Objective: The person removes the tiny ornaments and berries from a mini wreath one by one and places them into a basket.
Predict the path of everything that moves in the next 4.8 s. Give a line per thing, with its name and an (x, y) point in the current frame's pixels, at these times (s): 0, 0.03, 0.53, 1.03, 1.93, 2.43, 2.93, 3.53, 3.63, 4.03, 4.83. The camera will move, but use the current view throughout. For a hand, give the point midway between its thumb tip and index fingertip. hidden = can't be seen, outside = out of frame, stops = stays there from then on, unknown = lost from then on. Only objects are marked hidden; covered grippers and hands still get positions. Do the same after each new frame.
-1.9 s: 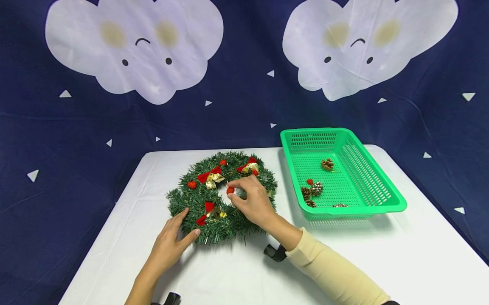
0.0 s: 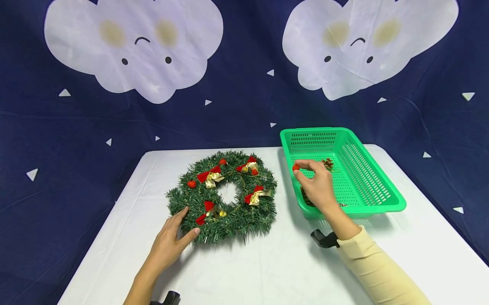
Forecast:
small red ball ornament: (296, 168) (297, 168) (310, 166) (317, 166) (318, 171) (314, 179) (313, 202) stops
right hand: (296, 167) (297, 167) (310, 165) (317, 164) (319, 170) (316, 175) (316, 172) (300, 166) (297, 166) (286, 163) (269, 162)

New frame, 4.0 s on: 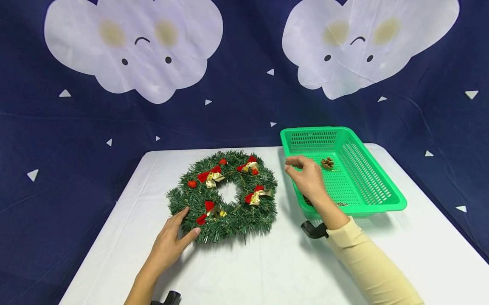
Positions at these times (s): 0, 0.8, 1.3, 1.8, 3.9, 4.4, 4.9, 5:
right hand: (286, 163) (269, 162) (261, 160) (260, 158) (255, 171) (256, 169) stops

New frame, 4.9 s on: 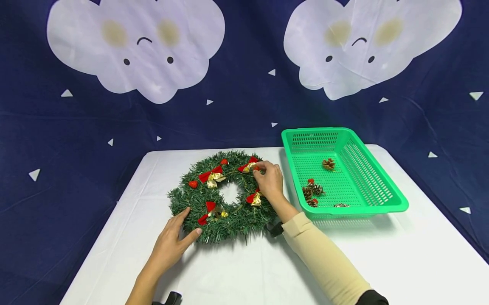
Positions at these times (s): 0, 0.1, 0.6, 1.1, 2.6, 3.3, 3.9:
small red ball ornament: (256, 169) (256, 168) (253, 164) (257, 162) (298, 161) (314, 159) (323, 161)
right hand: (255, 168) (255, 167) (253, 163) (256, 162) (299, 159) (315, 158) (325, 158)

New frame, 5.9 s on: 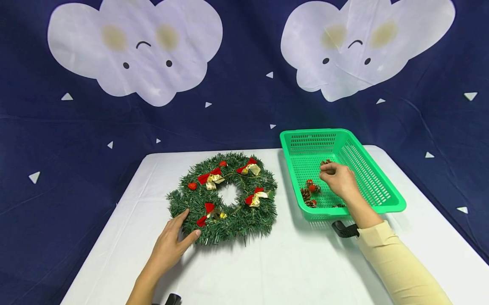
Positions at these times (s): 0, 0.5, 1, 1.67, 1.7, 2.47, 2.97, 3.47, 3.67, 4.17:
right hand: (322, 171) (322, 168) (311, 166) (289, 161) (288, 161) (263, 157) (249, 155) (239, 152) (236, 151) (229, 151)

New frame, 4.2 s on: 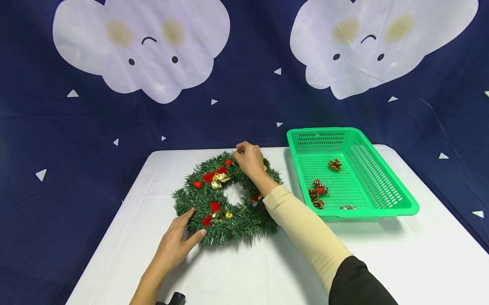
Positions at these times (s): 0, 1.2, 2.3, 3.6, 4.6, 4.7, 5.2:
small red ball ornament: (228, 163) (228, 162) (228, 162) (227, 159) (233, 155) (235, 156) (242, 157)
right hand: (235, 150) (227, 156) (227, 161) (227, 156) (233, 153) (235, 153) (241, 154)

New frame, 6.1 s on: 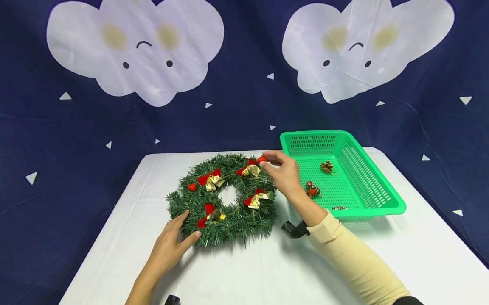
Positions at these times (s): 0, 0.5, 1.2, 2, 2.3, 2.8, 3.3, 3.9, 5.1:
small red ball ornament: (261, 160) (281, 162) (298, 163) (314, 167) (315, 170) (311, 176) (309, 180) (297, 174) hidden
right hand: (262, 159) (281, 161) (300, 162) (315, 165) (316, 168) (313, 174) (312, 178) (312, 172) (269, 168)

